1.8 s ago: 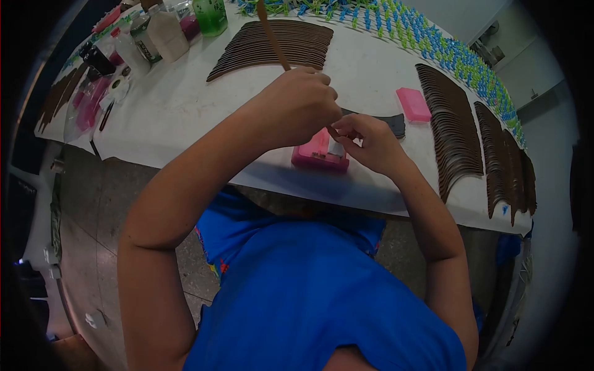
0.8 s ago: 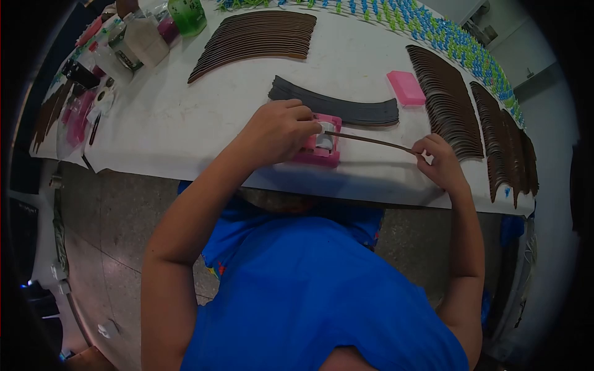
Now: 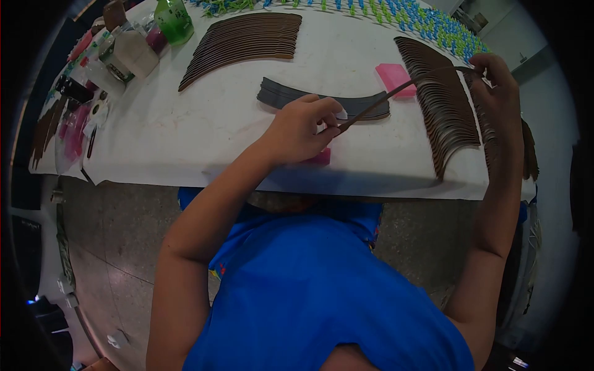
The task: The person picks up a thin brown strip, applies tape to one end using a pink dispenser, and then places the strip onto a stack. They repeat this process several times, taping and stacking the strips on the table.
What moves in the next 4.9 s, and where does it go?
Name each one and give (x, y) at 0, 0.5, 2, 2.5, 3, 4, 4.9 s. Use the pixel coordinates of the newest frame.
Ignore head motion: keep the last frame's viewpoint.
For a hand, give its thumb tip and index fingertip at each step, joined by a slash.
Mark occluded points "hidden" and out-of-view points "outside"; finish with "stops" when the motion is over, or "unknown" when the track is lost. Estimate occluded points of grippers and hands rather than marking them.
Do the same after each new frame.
thin brown strip: (404, 85) (318, 91) (233, 71) (231, 70) (233, 68) stops
left hand: (333, 129)/(339, 115) (246, 101)/(249, 88) (223, 106)/(219, 97) (221, 101)/(212, 93) (229, 94)/(219, 82) (229, 92)/(219, 80) (211, 98)/(201, 97)
right hand: (479, 77)/(474, 64) (418, 115)/(414, 112) (293, 73)/(296, 68) (293, 76)/(296, 65) (282, 84)/(285, 67) (287, 80)/(287, 66) (350, 101)/(353, 94)

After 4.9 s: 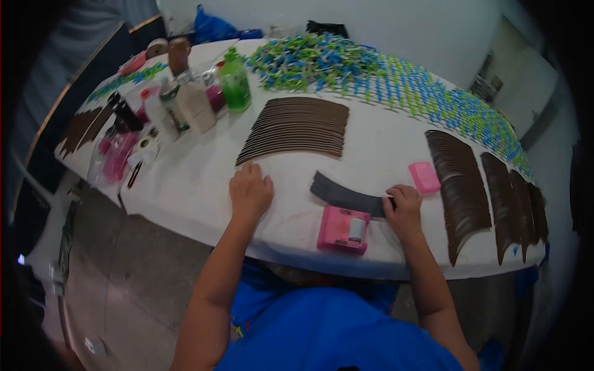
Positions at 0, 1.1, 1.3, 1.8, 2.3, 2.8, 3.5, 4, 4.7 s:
thin brown strip: hidden hidden hidden hidden hidden (312, 180) (310, 153) (324, 153) (319, 217)
left hand: (267, 179)/(258, 175) (260, 180)/(256, 178) (260, 179)/(256, 178) (262, 178)/(258, 177) (267, 180)/(265, 178) (363, 195)/(363, 188) (339, 202)/(344, 200) (345, 207)/(345, 209) (332, 226)/(343, 223)
right hand: (386, 200)/(389, 194) (383, 201)/(387, 197) (383, 201)/(386, 198) (384, 203)/(389, 198) (386, 199)/(389, 196) (376, 197)/(381, 192) (365, 222)/(364, 215) (359, 226)/(353, 216) (377, 232)/(370, 228)

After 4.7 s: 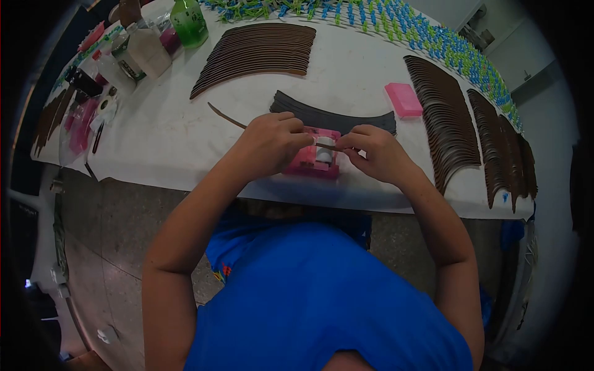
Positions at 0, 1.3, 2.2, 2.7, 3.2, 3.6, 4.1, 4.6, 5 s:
thin brown strip: (278, 137) (408, 121) (316, 107) (259, 75) (248, 82) stops
left hand: (295, 147)/(307, 142) (336, 147)/(348, 139) (226, 134)/(230, 123) (193, 114)/(196, 109) (239, 104)/(245, 99) (241, 111)/(235, 100) (244, 104)/(235, 94) stops
right hand: (350, 153)/(340, 148) (482, 118)/(479, 105) (421, 136)/(408, 121) (332, 79)/(333, 73) (302, 78)/(305, 76) (304, 90)/(308, 82) (300, 101)/(300, 88) (297, 97)/(298, 81) (296, 98)/(297, 82)

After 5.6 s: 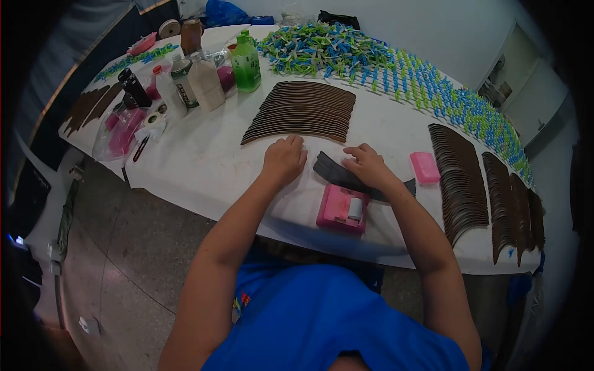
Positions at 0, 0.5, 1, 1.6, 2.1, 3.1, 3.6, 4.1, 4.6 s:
left hand: (305, 153)/(299, 144) (307, 152)/(301, 142) (307, 153)/(301, 143) (306, 151)/(299, 143) (299, 152)/(295, 150) (269, 158)/(259, 154) (268, 157)/(261, 156) (265, 156)/(261, 158) (294, 170)/(291, 165)
right hand: (345, 163)/(346, 152) (370, 173)/(371, 168) (340, 160)/(342, 148) (348, 162)/(348, 153) (384, 183)/(388, 181) stops

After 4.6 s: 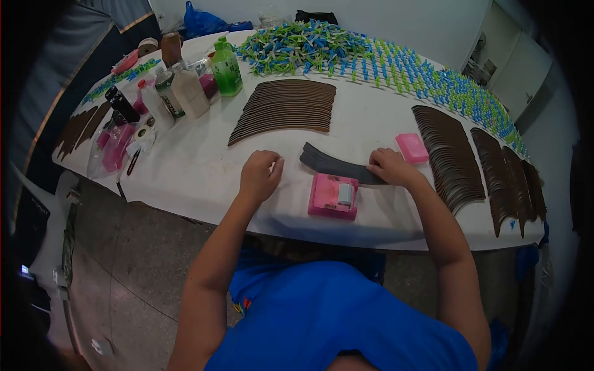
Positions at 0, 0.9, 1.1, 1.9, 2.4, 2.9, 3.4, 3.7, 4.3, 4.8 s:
pink roller dispenser: (333, 196) (332, 197) (329, 198) (327, 198) (327, 197) (320, 197) (319, 197) (319, 196) (321, 202) (321, 202)
bundle of dark curved strips: (347, 170) (349, 171) (363, 178) (394, 183) (395, 183) (388, 183) (382, 187) stops
thin brown strip: hidden hidden hidden hidden hidden hidden hidden (390, 161) (303, 157) (284, 141)
left hand: (280, 164)/(278, 160) (318, 225)/(316, 170) (315, 223)/(311, 174) (311, 221)/(308, 173) (312, 220)/(307, 173) (305, 221)/(302, 173) (308, 218)/(302, 175) (308, 220)/(301, 174) (326, 170)/(322, 167) (315, 167)/(315, 163)
right hand: (371, 167)/(374, 165) (370, 190)/(369, 169) (384, 196)/(381, 175) (396, 202)/(399, 184) (405, 202)/(405, 185) (399, 188)/(404, 185) (401, 184)/(405, 182) (404, 171)/(409, 171) (356, 173)/(357, 166) (344, 183)/(344, 176)

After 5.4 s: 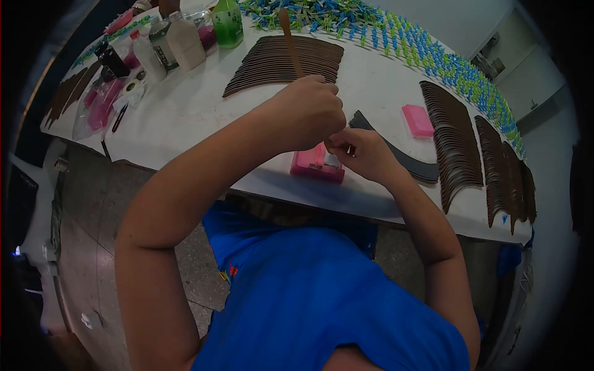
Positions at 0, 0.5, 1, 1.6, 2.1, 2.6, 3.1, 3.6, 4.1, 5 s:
thin brown strip: (302, 79) (278, 112) (291, 143) (343, 156) (399, 150) (403, 137) (335, 117) (325, 112) (326, 120) (368, 161)
left hand: (317, 126)/(320, 127) (298, 133)/(306, 134) (311, 152)/(320, 148) (315, 153)/(324, 149) (335, 154)/(344, 149) (342, 148)/(347, 141) (262, 131)/(266, 122) (234, 137)/(238, 127) (235, 143)/(238, 134) (301, 142)/(306, 139)
right hand: (337, 151)/(330, 139) (341, 153)/(335, 143) (356, 161)/(349, 157) (424, 181)/(422, 175) (464, 158)/(463, 152) (476, 132)/(473, 123) (416, 152)/(411, 151) (424, 144)/(409, 136) (432, 147)/(415, 139) (430, 184)/(429, 179)

